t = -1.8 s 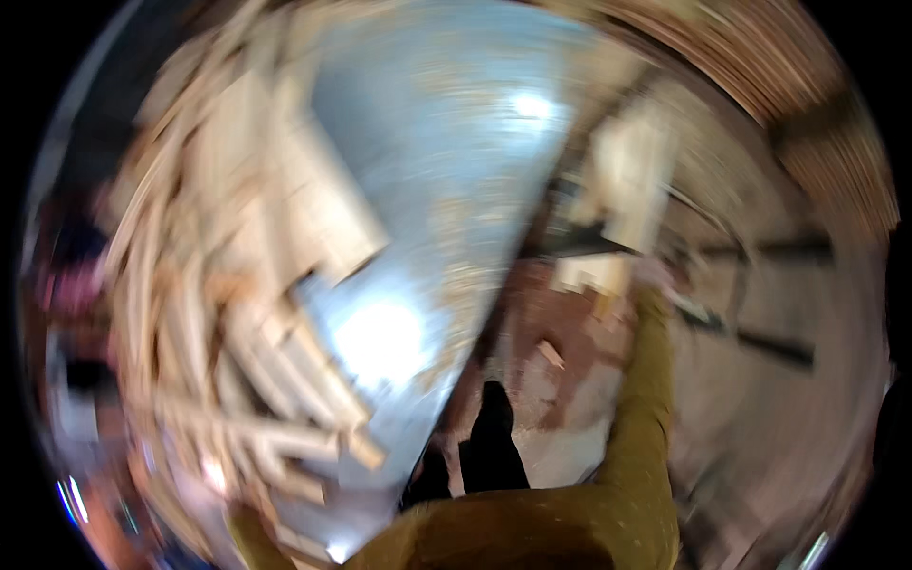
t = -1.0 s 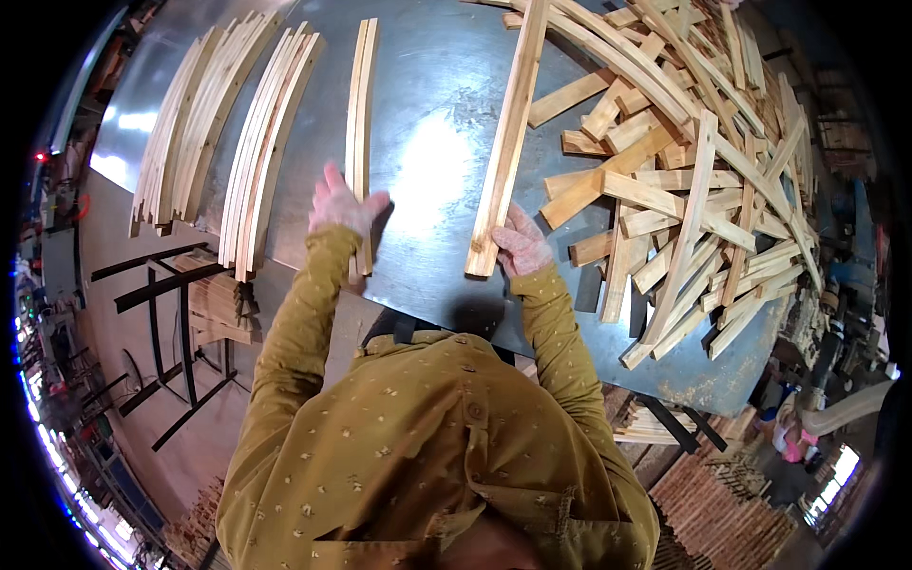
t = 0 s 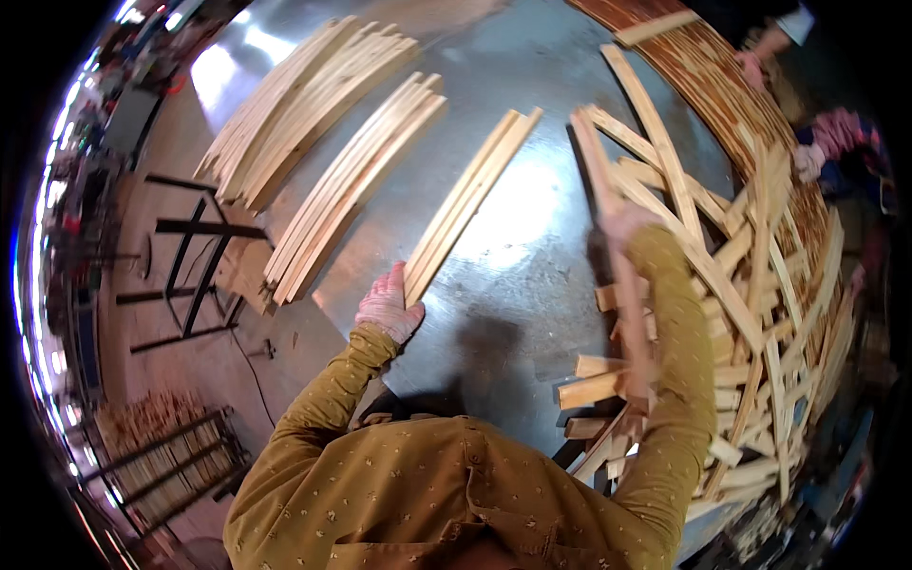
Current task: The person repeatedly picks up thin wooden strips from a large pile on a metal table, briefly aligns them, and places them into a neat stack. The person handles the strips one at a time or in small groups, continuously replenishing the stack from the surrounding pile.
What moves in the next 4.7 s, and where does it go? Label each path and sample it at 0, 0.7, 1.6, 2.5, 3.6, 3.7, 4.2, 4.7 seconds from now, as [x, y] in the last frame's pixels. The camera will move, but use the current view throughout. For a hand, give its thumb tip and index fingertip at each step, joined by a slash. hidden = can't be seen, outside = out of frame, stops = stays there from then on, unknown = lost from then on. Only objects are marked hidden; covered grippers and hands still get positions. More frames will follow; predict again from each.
bundle of curved wooden strips: [346, 182] [346, 182] [346, 182] [346, 182] [346, 195] [353, 190] [362, 182] [335, 215]
bundle of pale wooden strips: [465, 202] [461, 197] [451, 203] [449, 206] [435, 234] stops
flat wooden strip: [658, 135] [693, 122] hidden hidden hidden hidden hidden hidden
curved wooden strip: hidden [652, 198] [626, 200] [461, 217] hidden hidden hidden hidden
left hand: [421, 306]/[396, 264] [425, 307]/[393, 257] [420, 296]/[387, 244] [425, 311]/[389, 256] [334, 279]/[320, 266] [336, 273]/[323, 259] [342, 260]/[313, 206] [292, 303]/[305, 254]
right hand: [603, 216]/[615, 218] [684, 164]/[710, 158] [615, 214]/[632, 178] [503, 112]/[517, 105] [543, 204]/[570, 189] [548, 227]/[573, 211] [528, 273]/[549, 257] [518, 287]/[538, 265]

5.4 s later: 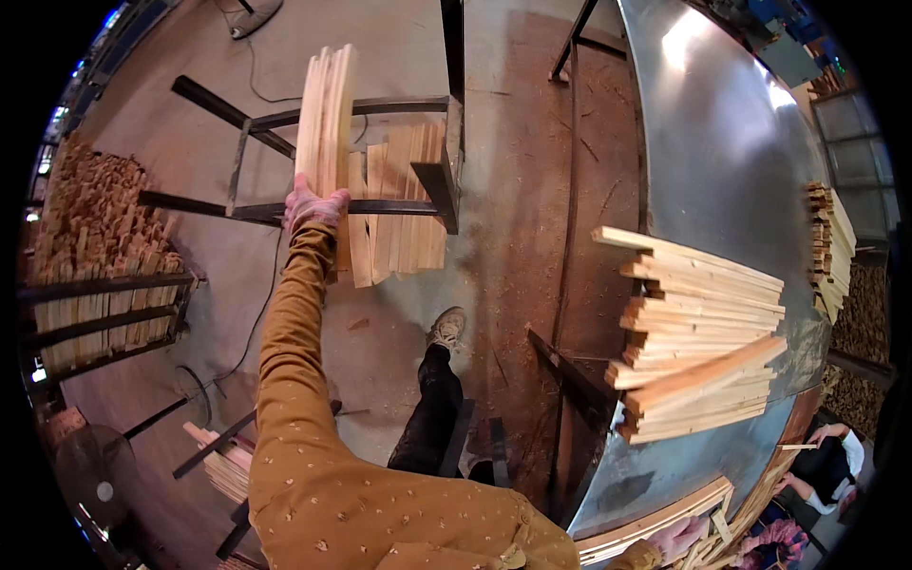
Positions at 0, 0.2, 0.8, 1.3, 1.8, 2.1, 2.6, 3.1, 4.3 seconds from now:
bundle of curved wooden strips: [323, 154] [402, 142] [420, 153] stops
bundle of pale wooden strips: [656, 524] [656, 510] [654, 522] [639, 510] [637, 526] [657, 493] [651, 465] [670, 413] [691, 305]
small bunch of curved wooden strips: [708, 376] [708, 376] [708, 376] [662, 231] [386, 140] hidden hidden hidden hidden
left hand: [342, 196]/[299, 178] [406, 189]/[370, 161] [665, 362]/[682, 279] [606, 291]/[606, 250] [378, 164]/[364, 160] [382, 158]/[383, 155] [631, 505]/[649, 457] [630, 461]/[639, 428] [691, 356]/[704, 329]
right hand: [688, 522]/[704, 521] [708, 493]/[723, 488] [661, 522]/[679, 524] [614, 518]/[633, 541] [628, 500]/[625, 515] [636, 504]/[620, 511] [656, 504]/[659, 477] [666, 456]/[662, 454] [692, 329]/[703, 327]

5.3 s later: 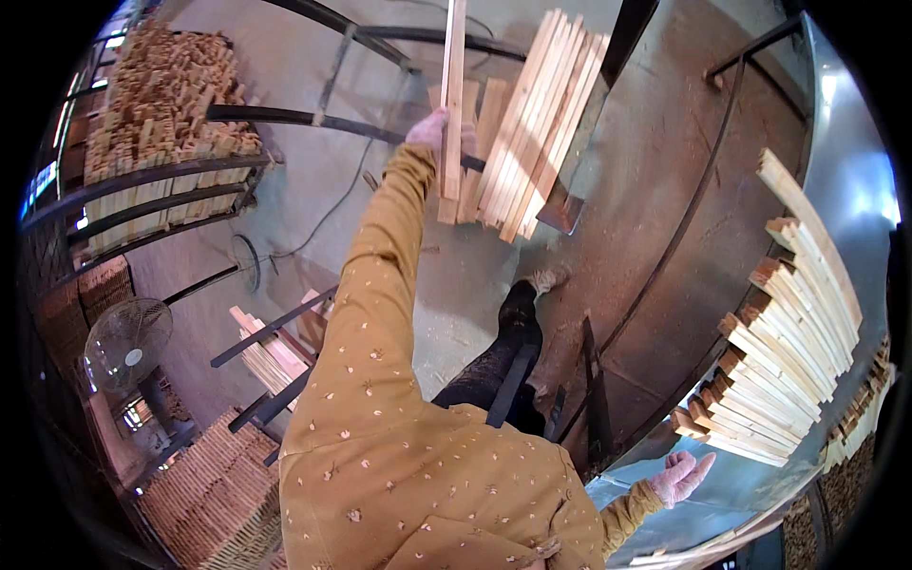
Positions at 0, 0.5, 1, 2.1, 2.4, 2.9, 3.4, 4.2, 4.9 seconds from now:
curved pale wooden strip: hidden hidden hidden [711, 537] [690, 537] [781, 507] [785, 488] [657, 548] [648, 510]
knotty wooden strip: hidden hidden hidden hidden hidden [649, 565] [610, 566] [610, 566] [623, 542]
left hand: [445, 108]/[467, 119] [469, 125]/[471, 126] [518, 174]/[524, 165] [638, 539]/[647, 534] [665, 519]/[673, 506] [747, 472]/[769, 468] [793, 476]/[813, 470] [709, 528]/[708, 543] [620, 528]/[651, 516]
right hand: [691, 461]/[713, 454] [670, 471]/[689, 465] [616, 501]/[638, 502] [670, 568]/[686, 565] outside outside outside [619, 554]/[648, 545] [604, 556]/[610, 549]

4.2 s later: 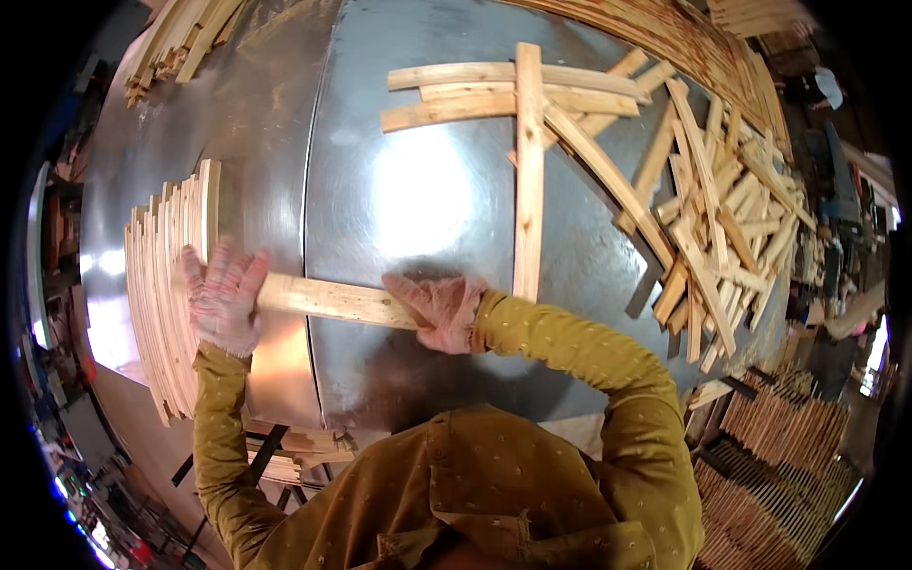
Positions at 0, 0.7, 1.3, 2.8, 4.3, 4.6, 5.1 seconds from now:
knotty wooden strip: [529, 171] [513, 251] [421, 268] [417, 256] hidden hidden hidden
bunch of flat wooden strips: [506, 91] [506, 91] [485, 97] [481, 101] [463, 274] [460, 272] [438, 262]
left hand: [248, 299]/[262, 251] [401, 335]/[361, 305] [445, 312]/[429, 305] [414, 273]/[403, 266] [445, 265]/[437, 256] [420, 277]/[404, 267] [459, 277]/[394, 265]
right hand: [418, 332]/[392, 274] [479, 306]/[503, 256] [556, 86]/[558, 68] [527, 122]/[534, 83] [468, 272]/[472, 241] [464, 273]/[478, 233] [461, 255]/[473, 246]

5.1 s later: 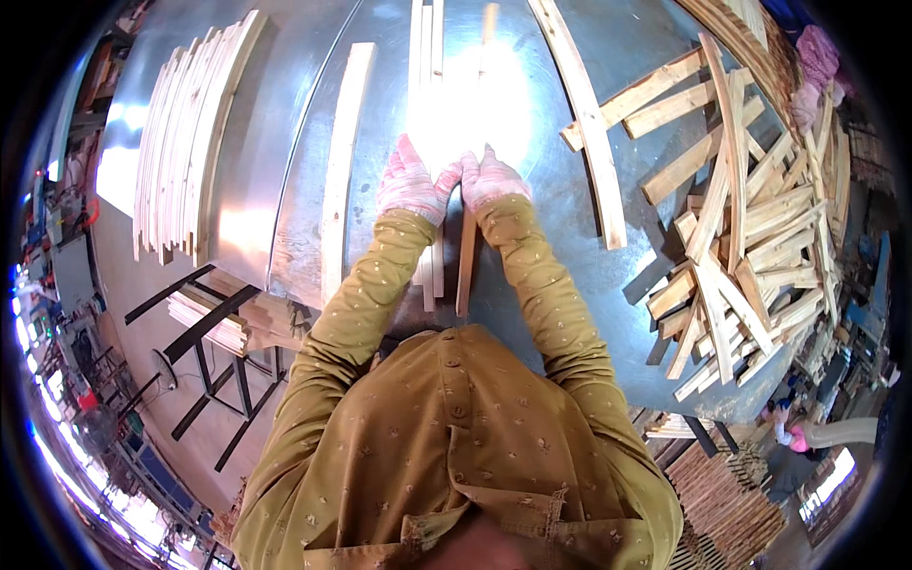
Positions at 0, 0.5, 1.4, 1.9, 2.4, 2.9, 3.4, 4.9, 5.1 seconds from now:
bunch of flat wooden strips: [445, 157] [428, 143] [423, 150] [434, 166] [441, 161] [454, 181] [436, 154] hidden hidden
curved wooden strip: [587, 114] [482, 161] hidden hidden hidden hidden hidden hidden hidden
pair of wooden strips: [731, 157] [731, 157] [651, 143] [478, 154] hidden hidden hidden hidden hidden
bark-edged wooden strip: [637, 93] [637, 93] [637, 93] [637, 93] [637, 93] [637, 93] [637, 93] [637, 93] [670, 86]
left hand: [457, 171]/[395, 139] [457, 183]/[397, 143] [453, 194]/[390, 150] [449, 175]/[391, 134] [464, 193]/[394, 145] [415, 172]/[456, 151] [417, 181]/[404, 159] [543, 187]/[536, 134] [585, 145]/[570, 95]
right hand: [466, 150]/[486, 152] [476, 205]/[484, 186] [636, 162]/[643, 143] [469, 164]/[488, 136] [465, 189]/[476, 162] [492, 202]/[493, 161] [432, 226]/[481, 162] [633, 175]/[664, 182] [655, 172]/[688, 170]

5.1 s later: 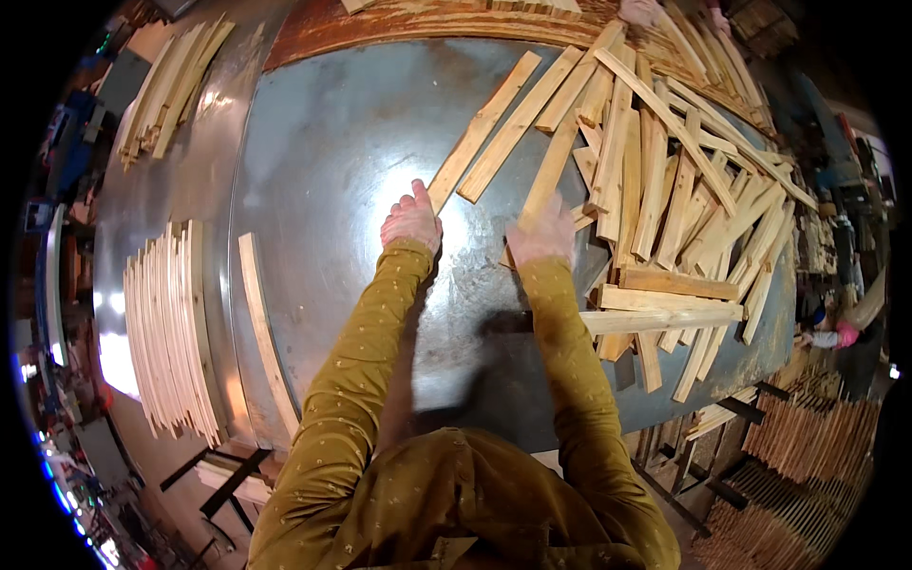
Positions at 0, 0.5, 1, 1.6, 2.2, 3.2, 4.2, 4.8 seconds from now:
curved pale wooden strip: [264, 336] [264, 336] [271, 352] [301, 326] [218, 510] hidden hidden hidden
bark-edged wooden strip: [480, 131] [378, 238] [269, 354] [287, 335] [207, 523] hidden hidden hidden
flat pale wooden strip: [520, 123] [501, 138] [414, 243] [410, 235] [426, 239] [354, 339] [474, 293] [431, 289]
flat pale wooden strip: hidden hidden hidden hidden hidden hidden [470, 323] [421, 326]
left hand: [442, 232]/[413, 194] [331, 290]/[390, 275] [311, 417]/[295, 403] [339, 403]/[316, 392] [250, 524]/[244, 521] [278, 495]/[283, 487] [477, 362]/[477, 348] [440, 374]/[457, 360]
right hand: [509, 219]/[547, 193] [478, 208]/[509, 180] [443, 336]/[453, 287] [433, 320]/[449, 280] [450, 302]/[469, 279] [370, 400]/[377, 387] [468, 285]/[487, 253] [653, 273]/[676, 235]

